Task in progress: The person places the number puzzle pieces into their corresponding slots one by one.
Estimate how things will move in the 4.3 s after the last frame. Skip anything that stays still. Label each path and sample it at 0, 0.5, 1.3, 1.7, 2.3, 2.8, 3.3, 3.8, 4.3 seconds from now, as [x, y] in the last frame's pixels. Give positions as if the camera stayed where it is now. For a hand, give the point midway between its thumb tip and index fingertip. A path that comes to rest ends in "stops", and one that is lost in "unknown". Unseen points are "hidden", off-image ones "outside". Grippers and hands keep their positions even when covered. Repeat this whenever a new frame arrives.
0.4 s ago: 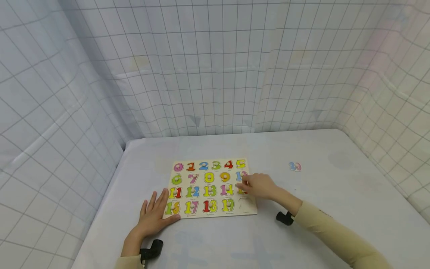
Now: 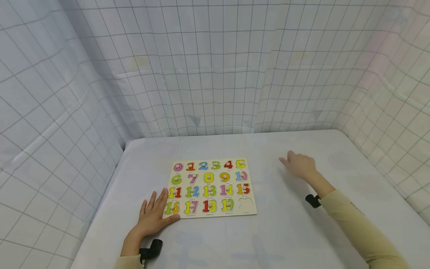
blue-pink number 20 puzzle piece: [295, 167] [295, 167] [296, 168] [283, 174] [249, 197] [245, 204] stops
right hand: [278, 162] [291, 166] [290, 168] [280, 172] [244, 197] [240, 205] stops

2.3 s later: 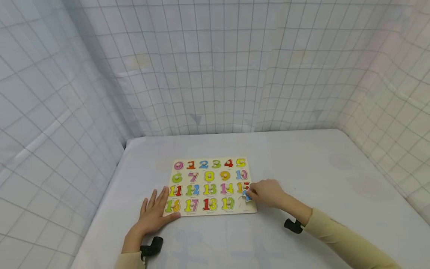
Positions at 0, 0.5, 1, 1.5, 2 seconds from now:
right hand: [244, 196] [240, 204] stops

